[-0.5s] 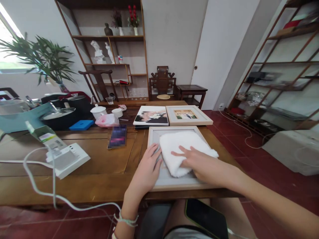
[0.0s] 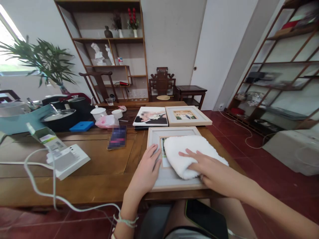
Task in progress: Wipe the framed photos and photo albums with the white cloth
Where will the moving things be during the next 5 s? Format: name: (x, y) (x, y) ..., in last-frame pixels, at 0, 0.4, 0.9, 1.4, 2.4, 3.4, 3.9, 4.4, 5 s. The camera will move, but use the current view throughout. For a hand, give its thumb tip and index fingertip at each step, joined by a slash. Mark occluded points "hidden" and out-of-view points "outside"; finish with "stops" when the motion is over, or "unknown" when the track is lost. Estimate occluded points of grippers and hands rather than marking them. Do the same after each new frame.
white fluffy cloth: (191, 155) (177, 143) (188, 160) (207, 133) (185, 130) (199, 144) (194, 134) (202, 167) (184, 133)
left hand: (160, 159)/(163, 150) (157, 155)/(159, 144) (158, 155)/(160, 146) (161, 158)/(163, 150) stops
right hand: (209, 175)/(183, 172) (187, 160)/(166, 156) (202, 185)/(183, 185) (216, 144)/(203, 138) (197, 140)/(182, 143) (208, 159)/(186, 154) (199, 148)/(181, 147) (218, 190)/(188, 183) (191, 146)/(172, 144)

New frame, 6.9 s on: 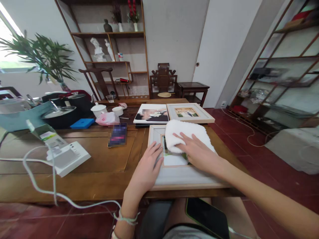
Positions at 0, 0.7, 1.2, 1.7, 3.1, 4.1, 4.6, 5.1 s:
white fluffy cloth: (188, 136) (181, 159) (201, 148) (198, 141) (198, 179) (193, 129) (212, 169) (199, 129)
left hand: (163, 157)/(165, 148) (158, 150)/(158, 140) (161, 157)/(162, 146) (161, 156)/(163, 147) stops
right hand: (193, 153)/(173, 145) (195, 179)/(173, 185) (221, 168)/(198, 169) (208, 158)/(187, 156) (221, 204)/(197, 212) (200, 142)/(185, 140) (219, 194)/(196, 186) (191, 138)/(185, 133)

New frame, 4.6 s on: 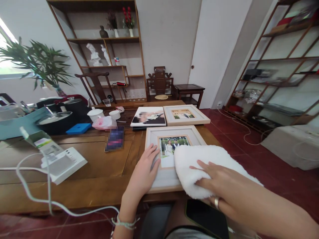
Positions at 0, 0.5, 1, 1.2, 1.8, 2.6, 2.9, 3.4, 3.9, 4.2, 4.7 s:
white fluffy cloth: (208, 169) (195, 130) (200, 150) (209, 169) (194, 129) (198, 152) (191, 129) (188, 148) (197, 157) (192, 132) (204, 174)
right hand: (215, 194)/(193, 187) (188, 139)/(182, 134) (198, 168)/(187, 166) (207, 191)/(191, 185) (187, 140)/(179, 135) (193, 170)/(181, 163) (187, 140)/(177, 135) (194, 168)/(177, 168) (218, 176)/(193, 178) (205, 147)/(189, 148) (232, 193)/(214, 201)

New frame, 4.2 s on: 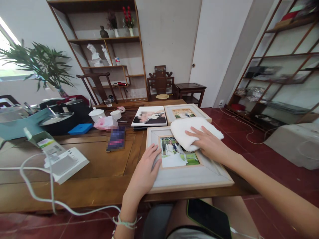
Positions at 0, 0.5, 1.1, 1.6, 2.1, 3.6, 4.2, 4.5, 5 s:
white fluffy cloth: (193, 131) (206, 175) (188, 118) (199, 147) (195, 143) (184, 126) (193, 169) (190, 157) (181, 129)
right hand: (207, 147)/(190, 148) (235, 194)/(216, 202) (195, 128)/(183, 128) (208, 164)/(193, 167) (201, 164)/(182, 159) (188, 141)/(173, 135) (216, 188)/(192, 193) (210, 176)/(187, 177) (188, 143)/(170, 140)

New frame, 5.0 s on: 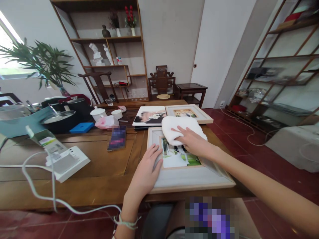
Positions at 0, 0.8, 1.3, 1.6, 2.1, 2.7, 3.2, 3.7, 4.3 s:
white fluffy cloth: (182, 129) (191, 170) (180, 126) (179, 137) (190, 166) (174, 127) (179, 159) (199, 134) (172, 130)
left hand: (162, 159)/(164, 150) (159, 158)/(165, 150) (162, 159)/(164, 150) (160, 159)/(161, 147) (160, 158)/(163, 151) (161, 155)/(156, 140) (162, 157)/(157, 142) (163, 159)/(163, 150) (163, 160)/(164, 150)
right hand: (189, 143)/(171, 140) (212, 190)/(191, 198) (187, 138)/(170, 137) (181, 151)/(171, 153) (213, 183)/(188, 191) (178, 137)/(163, 137) (188, 180)/(174, 182) (204, 142)/(199, 139) (179, 141)/(167, 144)

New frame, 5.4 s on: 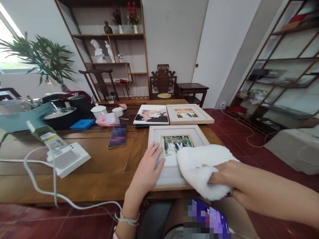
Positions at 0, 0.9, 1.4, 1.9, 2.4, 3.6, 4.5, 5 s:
white fluffy cloth: (207, 169) (204, 140) (204, 156) (196, 132) (211, 171) hidden (196, 158) (195, 156)
right hand: (232, 186)/(213, 190) (212, 154)/(192, 153) (222, 178)/(194, 174) (202, 145)/(184, 143) (231, 194)/(204, 194) unknown

